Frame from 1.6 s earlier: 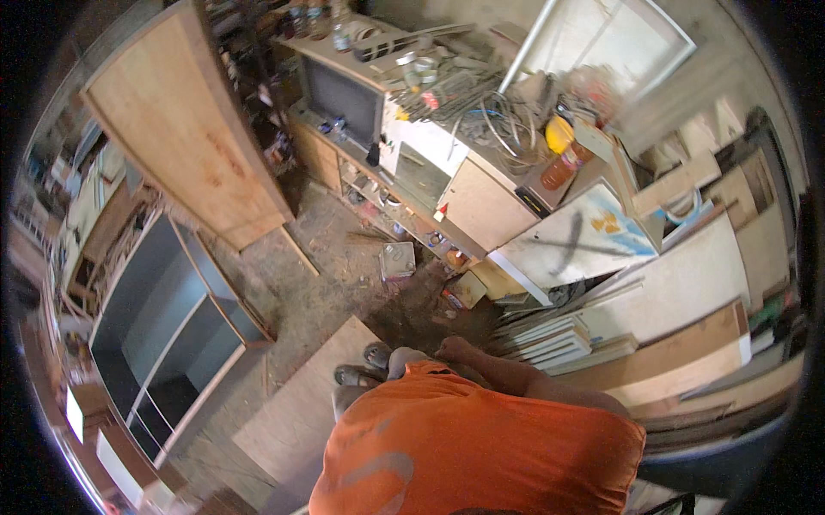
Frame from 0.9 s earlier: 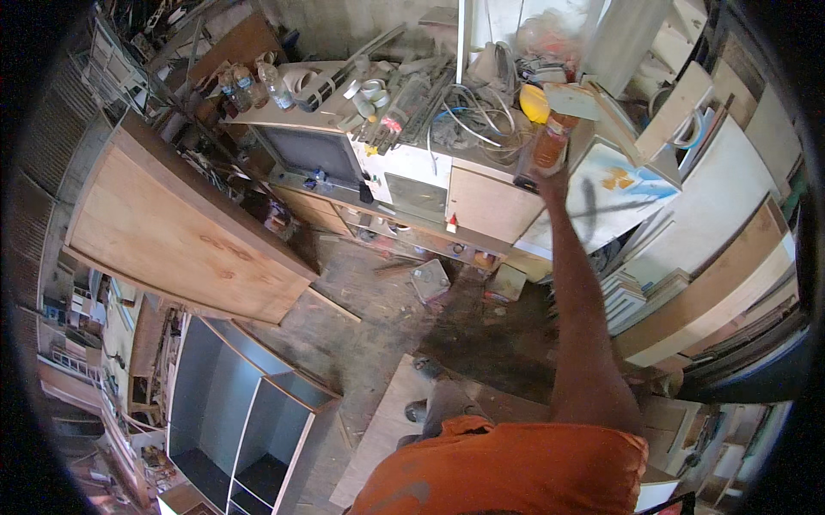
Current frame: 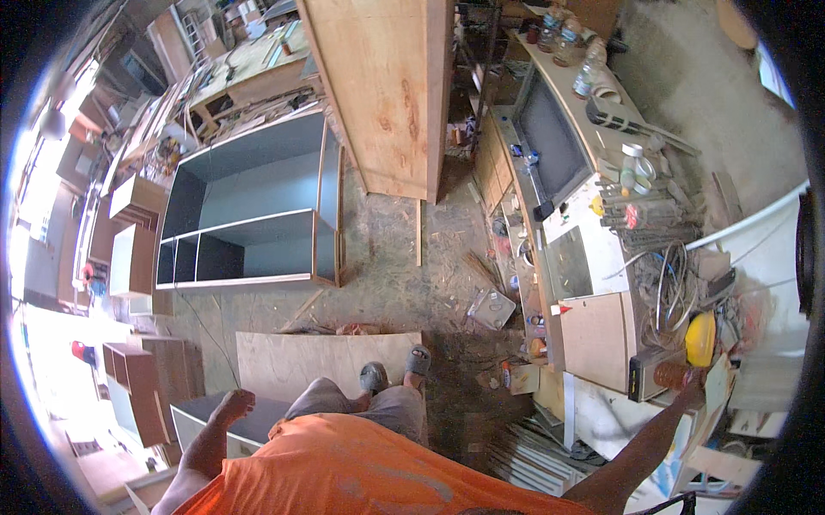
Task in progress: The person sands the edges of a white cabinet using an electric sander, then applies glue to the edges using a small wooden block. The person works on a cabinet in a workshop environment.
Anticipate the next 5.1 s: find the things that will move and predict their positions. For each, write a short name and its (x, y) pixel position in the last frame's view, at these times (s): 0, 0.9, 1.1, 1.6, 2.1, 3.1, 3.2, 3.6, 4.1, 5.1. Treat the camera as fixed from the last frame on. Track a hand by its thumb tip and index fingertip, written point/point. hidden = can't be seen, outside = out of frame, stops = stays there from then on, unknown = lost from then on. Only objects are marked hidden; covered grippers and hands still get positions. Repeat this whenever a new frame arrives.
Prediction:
plastic bottle of amber glue: (675, 376) (627, 349) (526, 316) (260, 328) (207, 398) (203, 399) (210, 404) (236, 393) (266, 383) (300, 389)
glue-stained square spreader card: (718, 384) (677, 344) (582, 314) (247, 330) (183, 402) (107, 377) (102, 339) (169, 343) (231, 351) (237, 349)
left hand: (251, 400)/(254, 400) (292, 399)/(292, 396) (302, 387)/(304, 381) (280, 442)/(284, 440) (251, 416)/(242, 416) (223, 393)/(210, 394) (229, 395)/(214, 396) (251, 390)/(241, 395) (274, 378)/(266, 384) (314, 389)/(308, 394)
right hand: (700, 372)/(705, 377) (668, 329)/(682, 328) (590, 292)/(609, 282) (295, 302)/(296, 280) (224, 379)/(227, 377) (145, 348)/(142, 346) (130, 314)/(134, 311) (208, 323)/(215, 315) (268, 353)/(262, 350) (272, 354)/(264, 351)

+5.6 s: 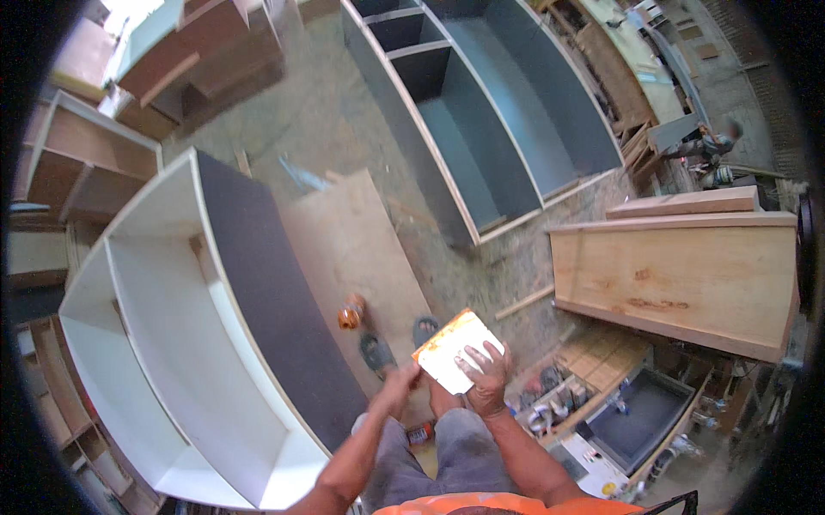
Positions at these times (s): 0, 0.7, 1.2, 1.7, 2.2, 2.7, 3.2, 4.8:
glue-stained square spreader card: (458, 351) (571, 455) (629, 502) (632, 506) (634, 502) (653, 494) (658, 495) (655, 484)
left hand: (414, 363)/(424, 369) (531, 476)/(507, 457) outside/(596, 509) (627, 510)/(610, 501) outside/(606, 509) (649, 514)/(615, 507) (656, 514)/(626, 506) (659, 495)/(629, 495)
right hand: (460, 373)/(457, 361) (608, 459)/(627, 435) (669, 469)/(666, 466) (684, 476)/(679, 461) (708, 405)/(688, 403) (724, 436)/(705, 421) (727, 443)/(717, 430) (714, 437)/(705, 425)

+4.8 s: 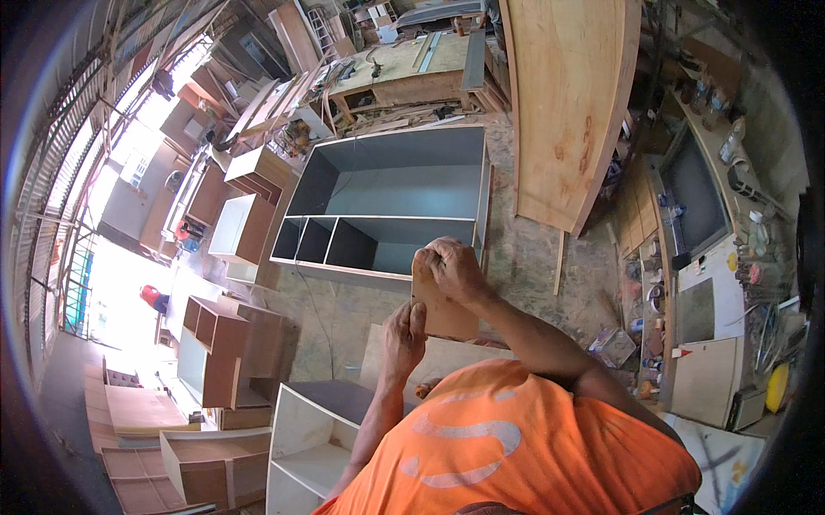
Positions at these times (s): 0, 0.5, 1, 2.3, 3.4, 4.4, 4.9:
glue-stained square spreader card: (442, 299) (440, 297) (443, 296) (436, 289) (435, 296) (430, 308) (406, 286)
left hand: (420, 305)/(421, 320) (410, 311)/(418, 325) (423, 307)/(425, 319) (414, 304)/(419, 317) (409, 313)/(418, 327) (397, 318)/(409, 335) (384, 318)/(400, 321)
right hand: (422, 251)/(428, 250) (460, 213)/(467, 225) (420, 246)/(426, 248) (455, 205)/(459, 221) (426, 245)/(438, 249) (421, 268)/(426, 268) (422, 240)/(444, 231)

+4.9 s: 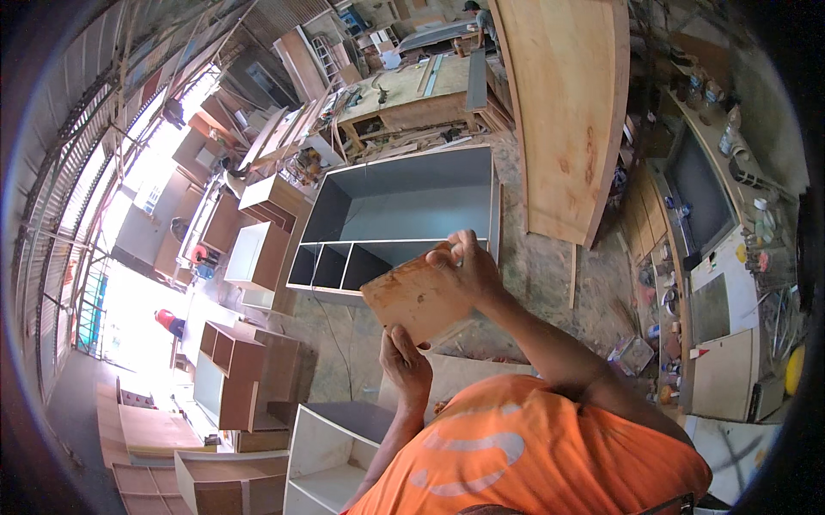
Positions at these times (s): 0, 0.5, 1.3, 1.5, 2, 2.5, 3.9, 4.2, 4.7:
glue-stained square spreader card: (418, 297) (444, 288) (444, 294) (435, 279) (425, 301) (434, 303) (423, 298) (430, 298) (437, 287)
left hand: (397, 327)/(412, 331) (399, 316)/(408, 309) (410, 303)/(385, 289) (406, 305)/(366, 289) (436, 317)/(442, 319) (440, 323)/(446, 330) (428, 321)/(437, 328) (434, 316)/(443, 324) (438, 312)/(445, 318)
right hand: (431, 253)/(452, 245) (451, 262)/(461, 269) (448, 272)/(462, 274) (455, 263)/(466, 267) (430, 283)/(424, 251) (422, 261)/(429, 260) (467, 196)/(484, 220) (434, 262)/(439, 258) (489, 188)/(485, 209)

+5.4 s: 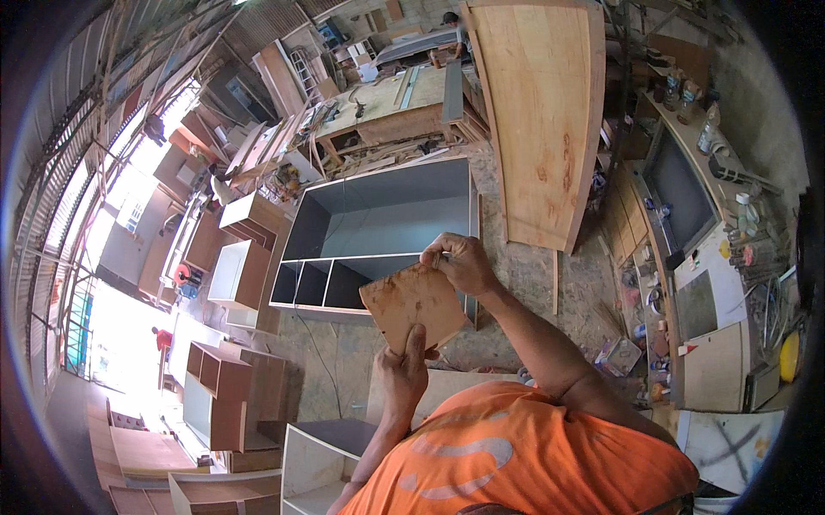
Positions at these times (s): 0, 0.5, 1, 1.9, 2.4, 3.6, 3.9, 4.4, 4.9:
glue-stained square spreader card: (412, 306) (400, 309) (405, 301) (418, 311) (424, 312) (433, 312) (437, 314) (439, 317) (444, 324)
left hand: (417, 328)/(427, 335) (407, 333)/(415, 337) (411, 327)/(420, 329) (425, 338)/(432, 343) (428, 336)/(435, 340) (436, 337)/(441, 340) (439, 339)/(445, 344) (442, 342)/(448, 346) (447, 348)/(450, 352)
right hand: (422, 256)/(426, 258) (484, 204)/(493, 229) (482, 220)/(485, 233) (516, 193)/(514, 219) (454, 252)/(455, 245) (528, 220)/(523, 220) (530, 217)/(528, 235) (525, 226)/(523, 232) (478, 274)/(480, 275)

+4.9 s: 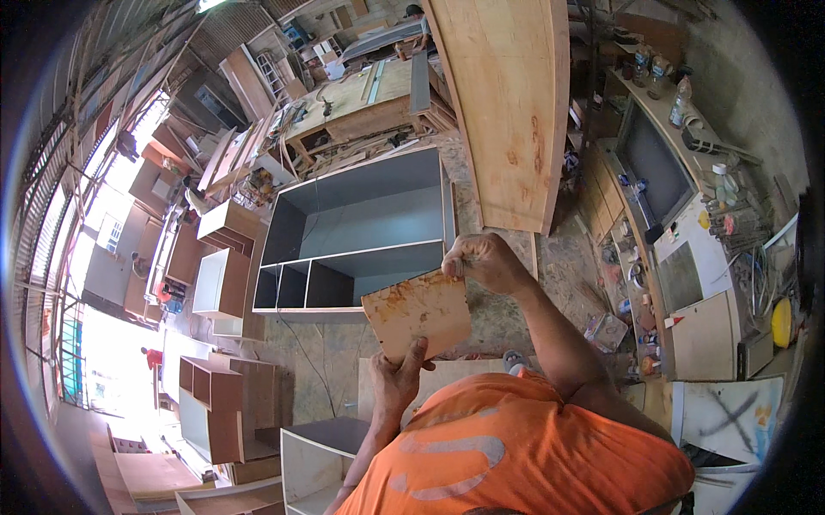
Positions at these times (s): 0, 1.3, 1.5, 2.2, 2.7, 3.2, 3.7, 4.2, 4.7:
glue-stained square spreader card: (416, 315) (434, 336) (426, 352) (408, 349) (423, 359) (427, 360) (427, 359) (426, 363) (432, 364)
left hand: (421, 339)/(426, 343) (417, 354)/(424, 358) (412, 371)/(418, 370) (382, 336)/(389, 337) (395, 347)/(400, 349) (399, 348)/(405, 346) (401, 347)/(407, 345) (404, 348)/(411, 349) (410, 348)/(413, 349)
right hand: (445, 263)/(448, 263) (428, 306)/(431, 295) (409, 319)/(422, 317) (405, 325)/(412, 321) (400, 319)/(421, 325) (403, 318)/(430, 326) (418, 327)/(429, 330) (408, 318)/(420, 320) (396, 307)/(433, 313)

